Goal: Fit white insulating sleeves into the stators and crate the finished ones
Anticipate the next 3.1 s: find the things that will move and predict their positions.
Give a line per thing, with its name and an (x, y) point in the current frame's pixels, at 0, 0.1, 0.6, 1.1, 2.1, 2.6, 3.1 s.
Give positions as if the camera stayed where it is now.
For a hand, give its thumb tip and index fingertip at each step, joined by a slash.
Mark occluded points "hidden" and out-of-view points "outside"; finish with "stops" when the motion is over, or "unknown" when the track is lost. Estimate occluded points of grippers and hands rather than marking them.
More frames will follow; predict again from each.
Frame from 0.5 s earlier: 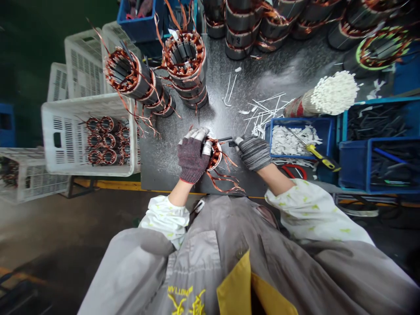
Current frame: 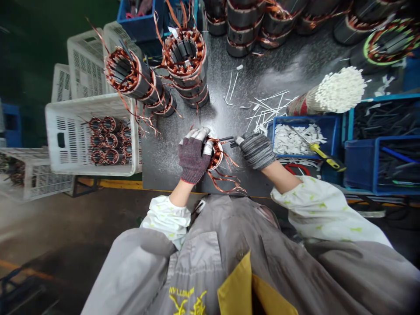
left hand: (208, 143)/(207, 131) (208, 143)/(207, 131) (207, 143)/(207, 131) (208, 142)/(206, 131) (210, 52)/(189, 47) (207, 70)/(192, 66) (196, 103)/(197, 76)
right hand: (239, 142)/(237, 140) (239, 143)/(237, 140) (241, 139)/(240, 135) (238, 144)/(235, 144) (247, 128)/(244, 129) (254, 130)/(251, 131) (272, 118)/(264, 117)

